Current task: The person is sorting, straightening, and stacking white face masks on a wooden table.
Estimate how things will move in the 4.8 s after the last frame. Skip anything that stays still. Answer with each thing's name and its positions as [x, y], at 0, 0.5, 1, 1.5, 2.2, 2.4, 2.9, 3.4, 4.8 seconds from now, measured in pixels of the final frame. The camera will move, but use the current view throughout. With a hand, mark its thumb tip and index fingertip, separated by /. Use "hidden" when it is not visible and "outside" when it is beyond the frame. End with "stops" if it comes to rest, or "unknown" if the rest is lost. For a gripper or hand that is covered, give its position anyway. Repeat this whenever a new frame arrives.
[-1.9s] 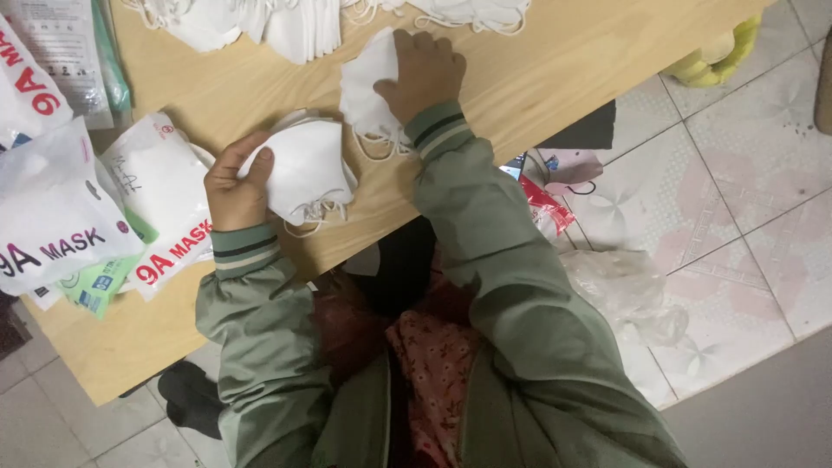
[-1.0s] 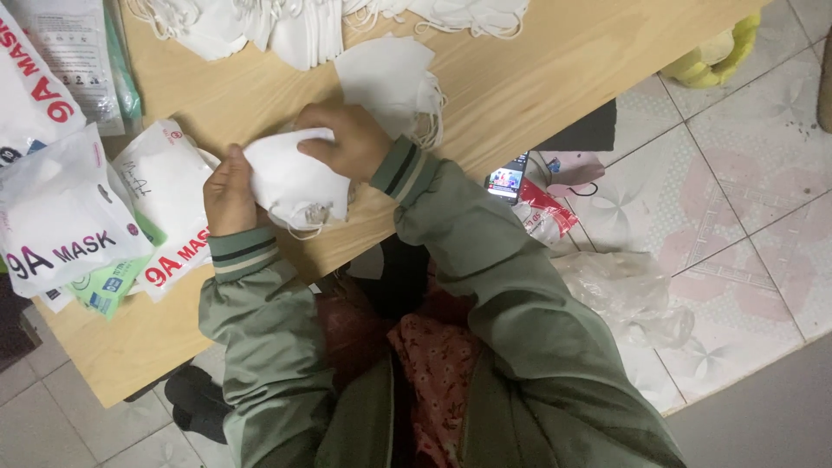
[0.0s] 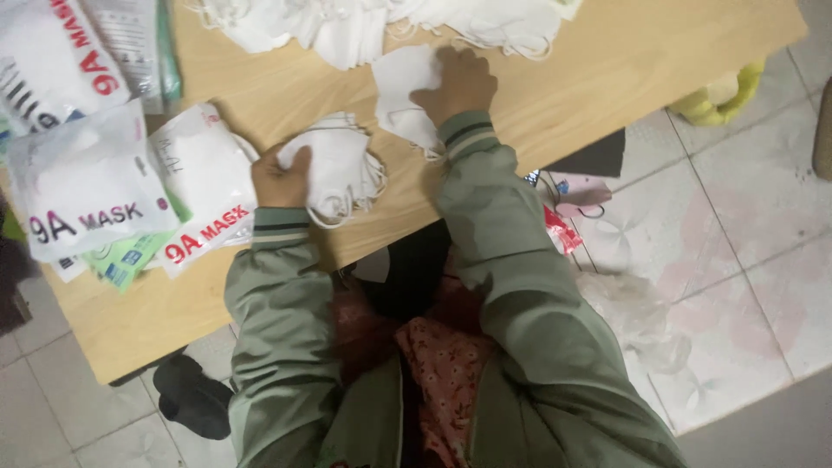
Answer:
stack of white face masks: [333, 166] [318, 169] [310, 163] [312, 163] [327, 185] [306, 186] [305, 157] [142, 219] [142, 219]
stack of white face masks: hidden hidden [402, 92] [351, 89] [250, 137] [238, 146] [249, 135] [294, 145] [334, 148]
white face mask: hidden hidden hidden hidden hidden hidden hidden [419, 60] [334, 143]
left hand: [307, 147]/[303, 135] [281, 143]/[271, 133] [268, 142]/[263, 126] [268, 135]/[259, 124] [216, 152]/[174, 145] [213, 168]/[167, 159] [220, 152]/[197, 134] [272, 144]/[260, 124] [293, 128]/[287, 110]
right hand: [413, 93]/[442, 56] [420, 93]/[440, 52] [424, 82]/[430, 62] [357, 81]/[365, 67] [324, 140]/[332, 115] [318, 182]/[328, 106] [405, 110]/[415, 33] [454, 41]/[457, 32] [355, 117]/[352, 92]

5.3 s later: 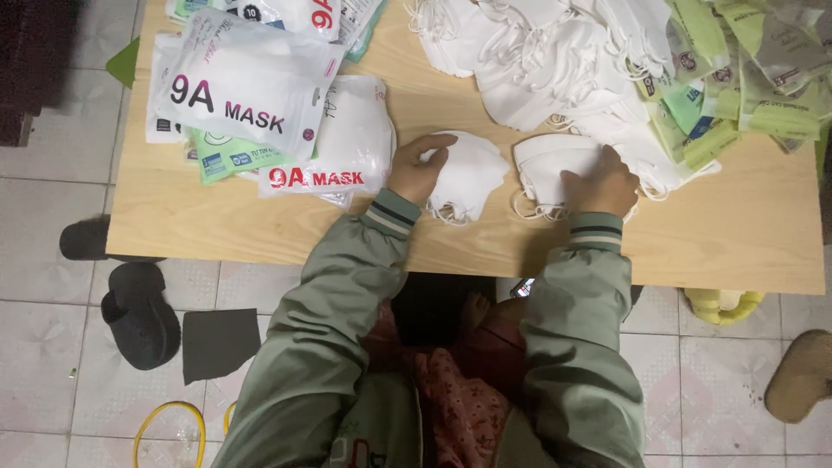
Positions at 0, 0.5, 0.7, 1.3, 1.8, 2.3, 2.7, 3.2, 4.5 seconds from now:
white face mask: [553, 165] [519, 173] [480, 177] [473, 172] [467, 170] hidden hidden hidden hidden
white face mask: hidden hidden hidden [550, 164] [564, 156] [495, 164] [536, 142] [479, 170] hidden
left hand: [444, 146]/[454, 134] [453, 134]/[450, 131] [465, 149]/[460, 139] [445, 150]/[456, 139] [443, 150]/[454, 138] [467, 138]/[465, 140] [450, 142]/[452, 141] [461, 149]/[454, 142] [451, 145]/[449, 141]
right hand: [568, 176]/[608, 152] [550, 154]/[559, 148] [507, 164]/[515, 159] [567, 165]/[602, 144] [602, 145]/[610, 139] [534, 146]/[542, 138] [582, 146]/[585, 142] [570, 147]/[583, 137] [569, 154]/[584, 143]

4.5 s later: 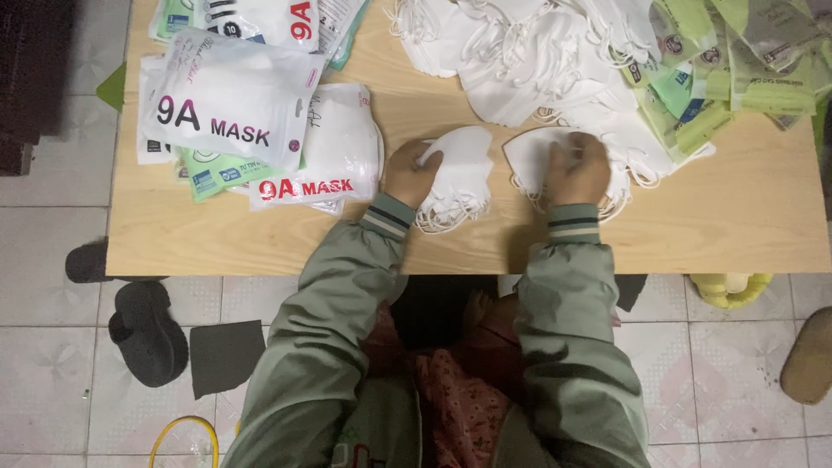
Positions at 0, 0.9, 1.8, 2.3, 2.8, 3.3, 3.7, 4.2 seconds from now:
white face mask: hidden [541, 156] [479, 155] [474, 155] [474, 159] [471, 166] [472, 161] [460, 151]
left hand: [438, 145]/[436, 142] [435, 137]/[436, 131] [448, 142]/[452, 138] [427, 144]/[436, 137] [426, 143]/[423, 132] [433, 142]/[443, 135] [448, 153]/[432, 112] [428, 151]/[440, 137]
right hand: [558, 146]/[572, 135] [572, 162]/[585, 154] [505, 157]/[515, 147] [529, 142]/[528, 131] [522, 143]/[528, 134] [513, 146]/[516, 142] [501, 147]/[505, 145] [564, 166]/[598, 146]

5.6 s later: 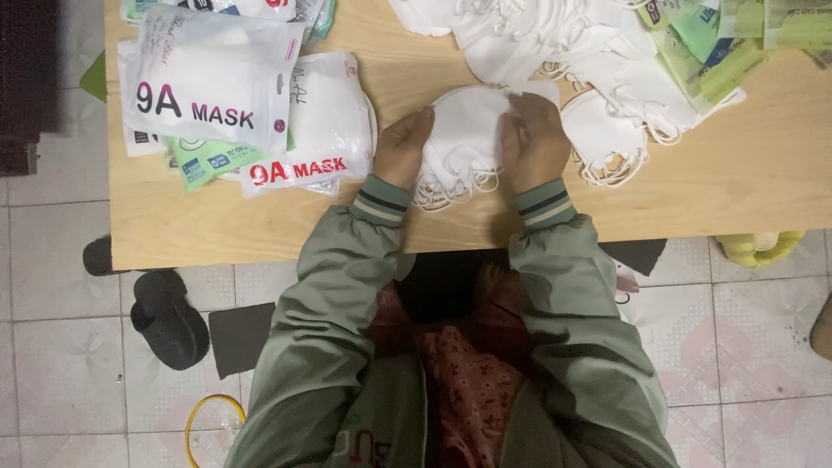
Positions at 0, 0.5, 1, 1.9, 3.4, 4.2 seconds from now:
stack of white face masks: [462, 140] [451, 143] [447, 134] [452, 147] [450, 147] [462, 170]
white face mask: [484, 120] [500, 114] [526, 112] [458, 140] hidden hidden
left hand: [430, 99]/[446, 114] [414, 99]/[431, 113] [418, 122]/[401, 78] [433, 114]/[433, 113] [423, 126]/[433, 113] [434, 136]/[431, 128]
right hand: [507, 114]/[510, 98] [551, 102]/[555, 96] [551, 102]/[568, 90] [486, 115]/[478, 102] [589, 113]/[592, 111] [365, 168]/[353, 163]

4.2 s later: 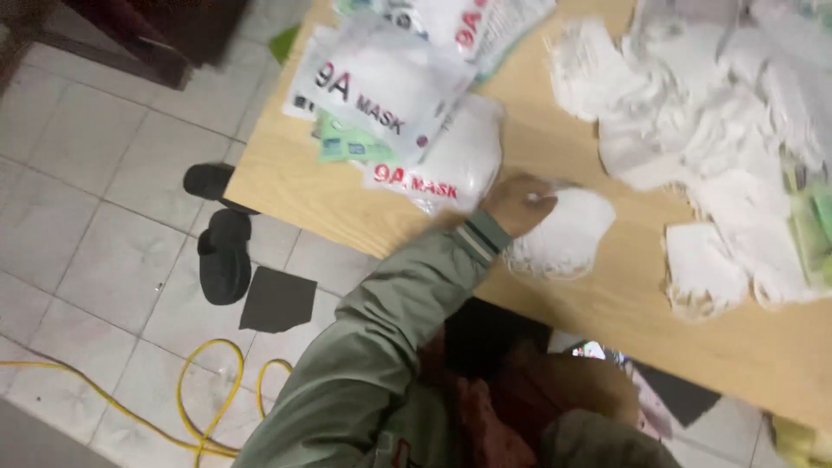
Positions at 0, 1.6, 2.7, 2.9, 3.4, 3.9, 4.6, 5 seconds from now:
stack of white face masks: [566, 231] [549, 215] [744, 247] stops
small bunch of white face masks: hidden [548, 145] [559, 193] [560, 194] [560, 194] [562, 199] [568, 202] [563, 213]
white face mask: hidden hidden hidden [659, 213] [667, 217] [611, 206] [581, 202] [567, 212]
left hand: [551, 191]/[548, 183] [519, 146]/[522, 140] [542, 170]/[548, 164] [545, 173]/[548, 173] [544, 172]/[546, 179] [547, 172]/[558, 169] [554, 174]/[561, 173] [552, 176]/[556, 161]
right hand: [512, 197]/[503, 189] [642, 197]/[647, 195] [664, 226]/[718, 211] [668, 228]/[715, 212] [717, 217]/[724, 201] [659, 204]/[670, 198] [640, 194]/[656, 174] [583, 201]/[590, 184]

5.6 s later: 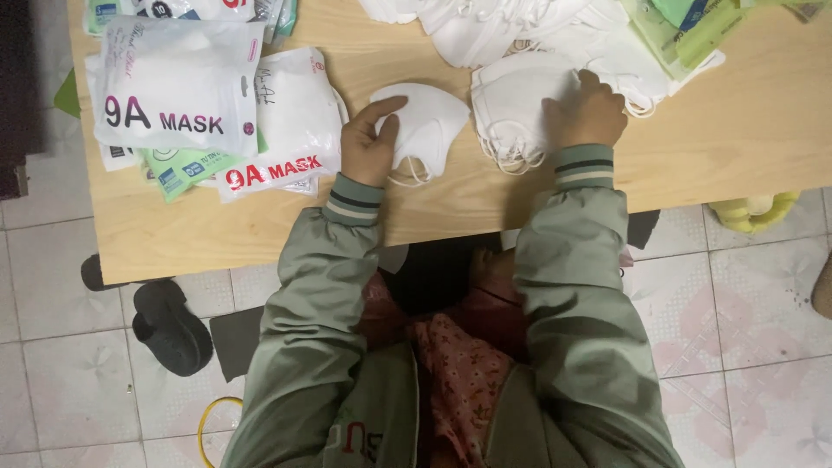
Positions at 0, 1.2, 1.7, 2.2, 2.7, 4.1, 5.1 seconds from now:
white face mask: hidden [518, 100] [522, 83] [433, 125] [429, 123] hidden hidden
right hand: [560, 107]/[579, 83] [557, 87]/[583, 59] [560, 72]/[568, 73] [474, 97]/[483, 85] [549, 107]/[561, 95] [538, 100]/[560, 72] [512, 77]/[526, 63]

